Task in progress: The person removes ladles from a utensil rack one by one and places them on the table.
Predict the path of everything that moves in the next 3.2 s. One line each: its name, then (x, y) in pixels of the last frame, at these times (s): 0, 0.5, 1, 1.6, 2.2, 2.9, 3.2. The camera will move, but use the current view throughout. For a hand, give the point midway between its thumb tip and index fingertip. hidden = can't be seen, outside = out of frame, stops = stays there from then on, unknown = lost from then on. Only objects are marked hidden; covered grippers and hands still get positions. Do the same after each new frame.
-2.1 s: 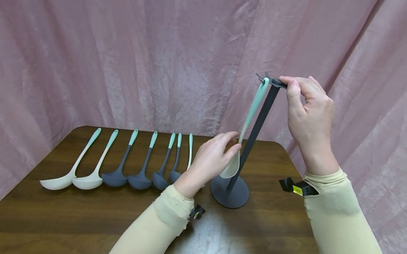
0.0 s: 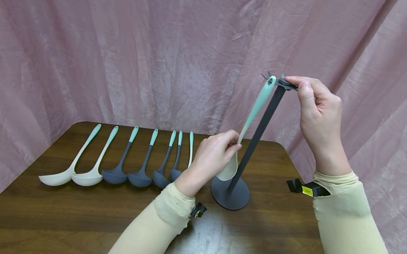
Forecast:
cream ladle with mint handle: (244, 131) (243, 130) (242, 128) (239, 125) (235, 122) (232, 123) (232, 126)
dark gray utensil rack: (257, 138) (257, 139) (258, 139) (261, 140) (262, 140) (267, 140) (271, 139)
left hand: (239, 145) (238, 145) (236, 144) (234, 142) (230, 139) stops
right hand: (293, 79) (294, 80) (293, 80) (295, 82) (297, 82) (306, 85) (309, 85)

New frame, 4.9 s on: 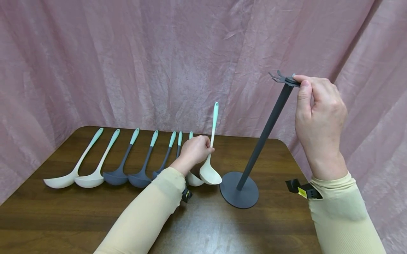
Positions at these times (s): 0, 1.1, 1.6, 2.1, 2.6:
cream ladle with mint handle: (212, 144) (207, 151) (206, 154) (206, 156) hidden
left hand: (209, 150) (204, 159) (203, 161) (203, 162) unknown

